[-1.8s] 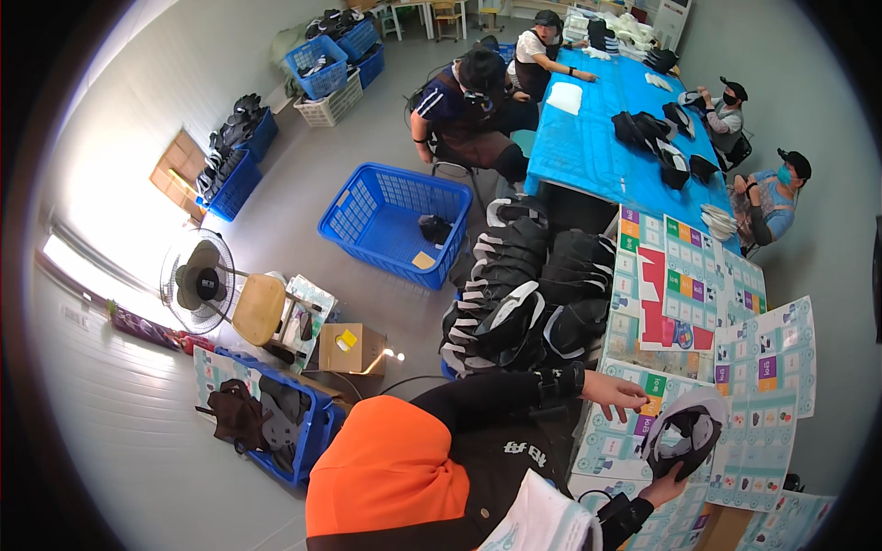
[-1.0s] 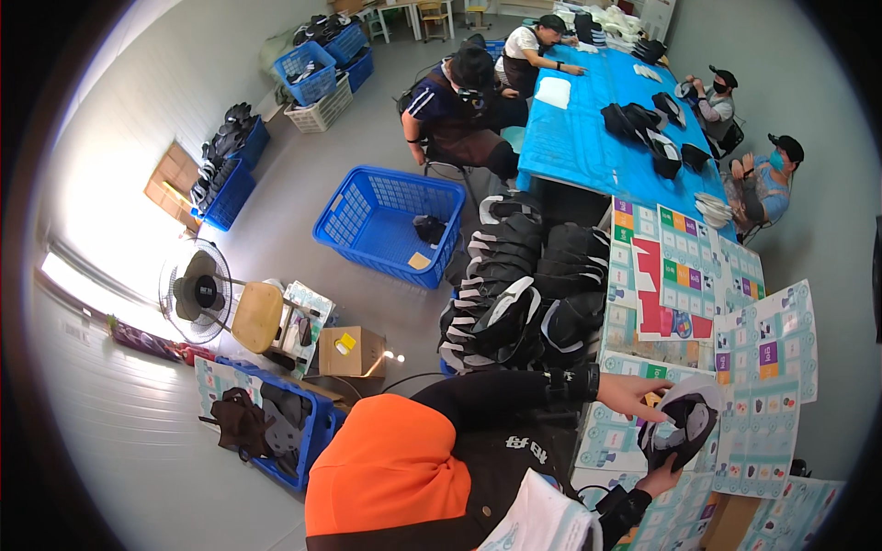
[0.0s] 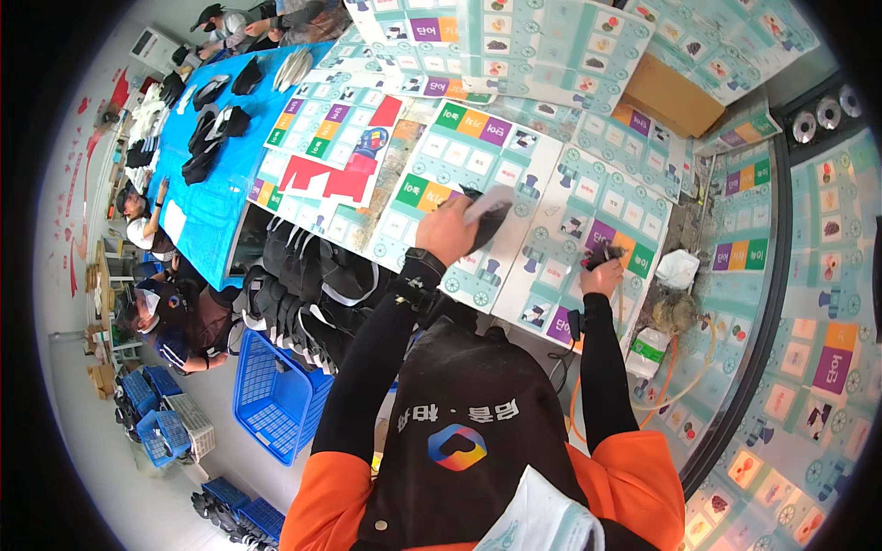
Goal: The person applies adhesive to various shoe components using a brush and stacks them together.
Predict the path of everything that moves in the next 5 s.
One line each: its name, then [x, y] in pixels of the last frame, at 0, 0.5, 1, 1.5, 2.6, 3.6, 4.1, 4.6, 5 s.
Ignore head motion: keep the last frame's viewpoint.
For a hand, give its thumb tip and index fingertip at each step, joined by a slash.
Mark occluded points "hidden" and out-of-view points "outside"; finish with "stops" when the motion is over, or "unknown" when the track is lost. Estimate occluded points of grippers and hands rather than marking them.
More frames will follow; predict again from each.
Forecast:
black and grey shoe upper: [484, 216] [499, 196] [489, 200] [481, 211] [482, 222] [460, 216] [336, 254] [157, 224] [152, 175]
adhesive spray gun with hose: [601, 256] [504, 253] [507, 251] [500, 245] [510, 248] [492, 256] [595, 248] [586, 242] [587, 244]
left hand: [474, 217]/[467, 201] [478, 211]/[470, 200] [475, 221]/[468, 212] [467, 227]/[460, 207] [469, 226]/[462, 209] [464, 218]/[458, 207] [357, 238]/[359, 244] [271, 228]/[277, 219] [381, 302]/[390, 306]
right hand: [591, 270]/[607, 261] [514, 271]/[511, 261] [512, 265]/[513, 255] [505, 258]/[508, 256] [514, 265]/[512, 258] [504, 268]/[503, 264] [587, 259]/[597, 240] [581, 254]/[581, 244] [497, 240]/[495, 230]

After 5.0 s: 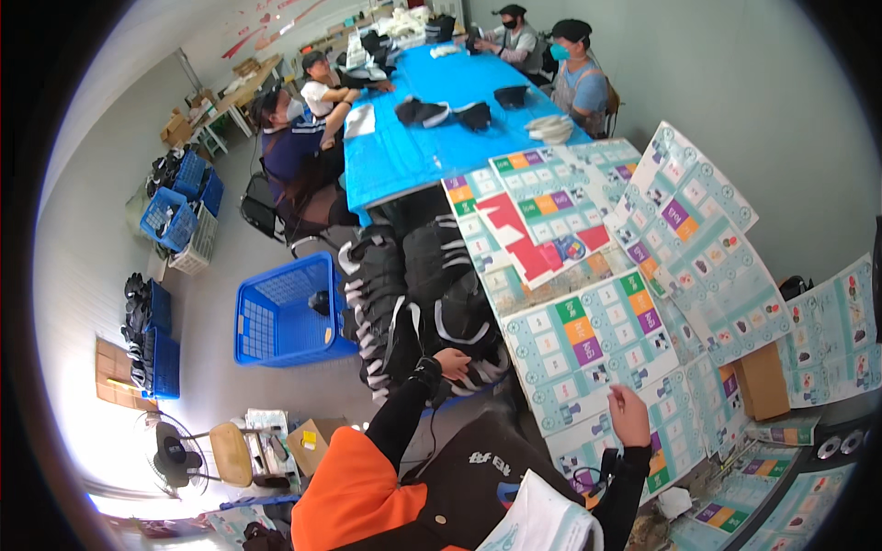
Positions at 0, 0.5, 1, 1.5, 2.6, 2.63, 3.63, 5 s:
black and grey shoe upper: [408, 335] [408, 330] [375, 303] [607, 362] [563, 415] [562, 414] [600, 388] [628, 397]
adhesive spray gun with hose: [641, 441] [642, 444] [644, 447] [644, 447] [644, 447] [644, 447] [644, 447] [604, 418]
left hand: [469, 356]/[469, 364] [409, 352]/[388, 348] [397, 317]/[393, 317] [569, 365]/[564, 372] [578, 377]/[573, 379] [580, 375]/[574, 377] [586, 370]/[594, 351] [611, 392]/[609, 379]
right hand: [613, 398]/[615, 390] [616, 417]/[616, 408] [592, 412]/[597, 393] [622, 387]/[642, 356] [596, 400]/[596, 396] [596, 399]/[597, 393] [606, 430]/[623, 419] [595, 432]/[599, 423]

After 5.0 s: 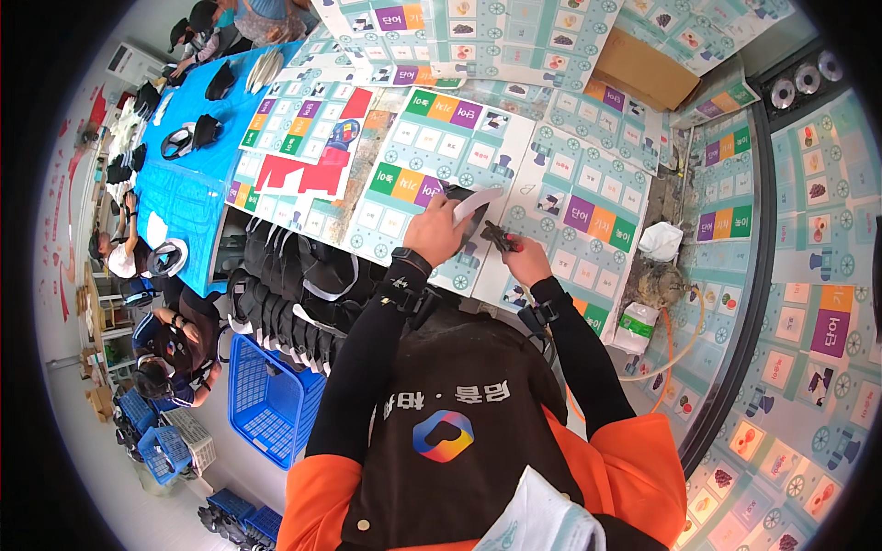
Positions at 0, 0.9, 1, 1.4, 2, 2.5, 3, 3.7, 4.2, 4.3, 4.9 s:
black and grey shoe upper: [469, 212] [462, 221] [461, 221] [460, 221] [468, 211] [468, 212] [470, 212] [189, 185] [169, 174] stops
adhesive spray gun with hose: [498, 238] [487, 240] [487, 242] [488, 248] [495, 240] [505, 233] [494, 246] [572, 238] [561, 225] stops
left hand: [468, 216]/[458, 205] [453, 224]/[441, 214] [452, 223]/[442, 213] [449, 223]/[442, 211] [462, 201]/[450, 197] [463, 202]/[451, 197] [461, 206]/[453, 198] [220, 232]/[224, 217] [379, 372]/[382, 376] [383, 384]/[385, 390] [339, 328]/[342, 337]
right hand: [506, 255]/[505, 243] [500, 248]/[497, 239] [498, 251]/[495, 242] [500, 263]/[497, 256] [503, 250]/[500, 241] [509, 248]/[510, 242] [505, 258]/[504, 249] [579, 243]/[581, 228] [553, 263]/[554, 257] [548, 263]/[548, 256] [542, 227]/[541, 222]

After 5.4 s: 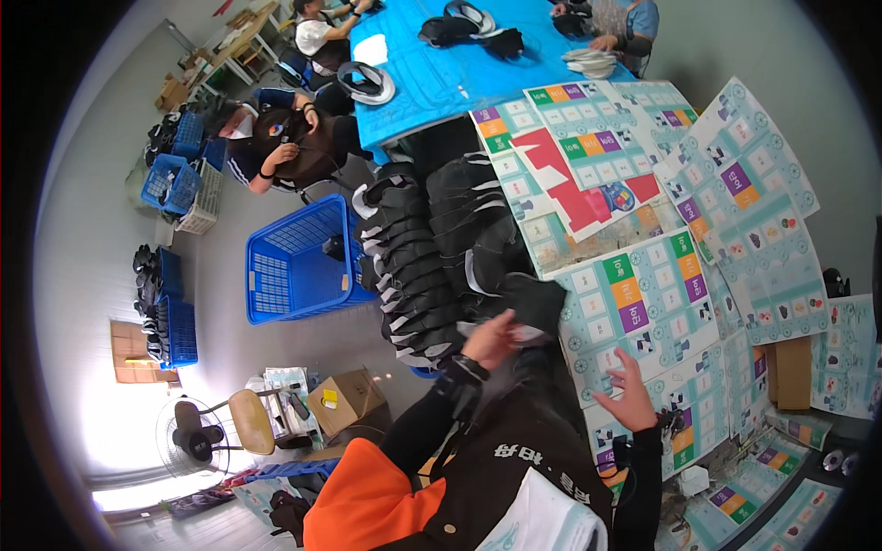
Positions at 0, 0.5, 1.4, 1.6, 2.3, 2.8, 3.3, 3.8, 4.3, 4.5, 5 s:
black and grey shoe upper: [521, 309] [608, 383] [596, 394] [591, 394] [606, 397] [648, 372] [613, 383] [637, 368] [687, 387] [690, 385] [700, 400]
adhesive spray gun with hose: [670, 420] [670, 420] [670, 420] [670, 420] [670, 420] [670, 420] [670, 420] [670, 420] [657, 408] [670, 405] [636, 383]
left hand: [510, 310]/[517, 322] [617, 369]/[625, 341] [615, 355]/[604, 360] [606, 349]/[599, 353] [651, 342]/[642, 331] [610, 344]/[612, 319] [603, 348]/[603, 331] [635, 344]/[629, 326] [655, 351]/[650, 341] [660, 355]/[658, 341] [657, 362]/[659, 348]
right hand: [602, 393]/[621, 353] [646, 374]/[656, 343] [637, 377]/[642, 371] [653, 373]/[675, 353] [654, 363]/[661, 336] [680, 391]/[710, 379] [720, 399]/[745, 378] [677, 405]/[690, 394] [638, 420]/[653, 418] [654, 420]/[658, 414] [630, 398]/[626, 396]

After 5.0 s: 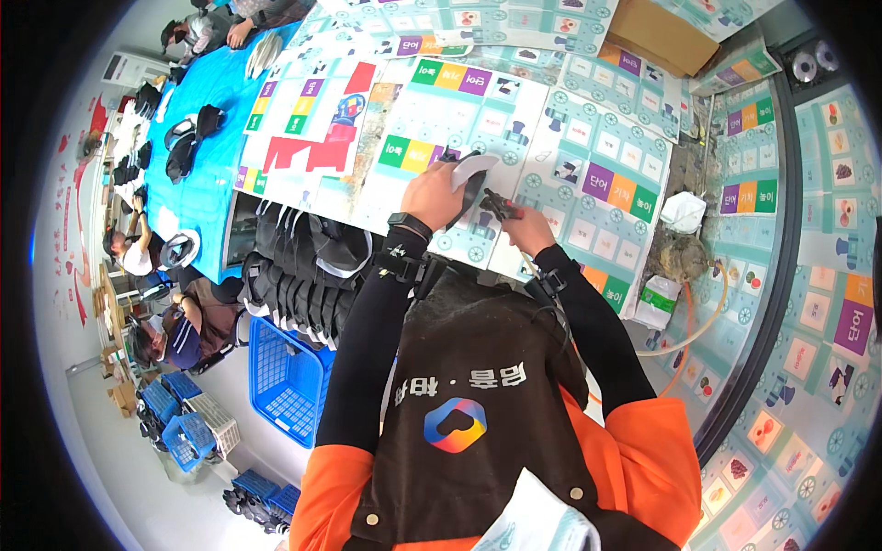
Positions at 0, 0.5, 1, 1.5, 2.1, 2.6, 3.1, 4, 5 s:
black and grey shoe upper: [469, 185] [462, 188] [453, 192] [453, 192] [456, 188] [460, 191] [446, 183] [139, 204] [139, 204]
adhesive spray gun with hose: [498, 207] [486, 202] [477, 206] [475, 214] [492, 205] [500, 204] [489, 211] [582, 193] [582, 193]
left hand: [464, 182]/[457, 170] [458, 185]/[450, 170] [447, 192]/[439, 175] [445, 191]/[439, 175] [447, 188]/[443, 171] [455, 187]/[449, 171] [430, 183]/[419, 173] [388, 290]/[393, 295] [357, 258]/[360, 272]
right hand: [504, 223]/[506, 223] [497, 222]/[499, 214] [492, 217]/[493, 209] [492, 227]/[490, 217] [502, 221]/[504, 216] [509, 220]/[512, 216] [498, 230]/[494, 220] [571, 208]/[567, 195] [558, 210]/[554, 200]

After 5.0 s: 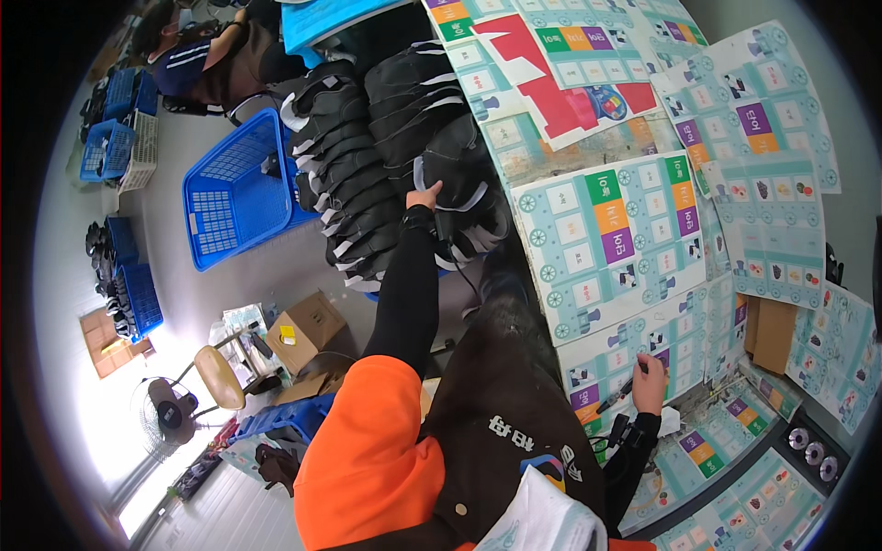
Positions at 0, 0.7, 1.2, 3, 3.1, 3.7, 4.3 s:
black and grey shoe upper: [452, 168] [448, 180] [441, 188] [421, 163] [415, 149] [547, 328] [629, 343]
left hand: [436, 185]/[420, 194] [424, 188]/[432, 181] [416, 205]/[417, 208] [381, 160]/[382, 148] [364, 161]/[365, 150] [502, 260]/[522, 249] [577, 302]/[588, 288]
right hand: [638, 366]/[640, 356] [629, 357]/[633, 346] [628, 372]/[630, 362] [630, 361]/[632, 351] [629, 364]/[631, 355] [597, 281]/[613, 258] [609, 326]/[630, 313]

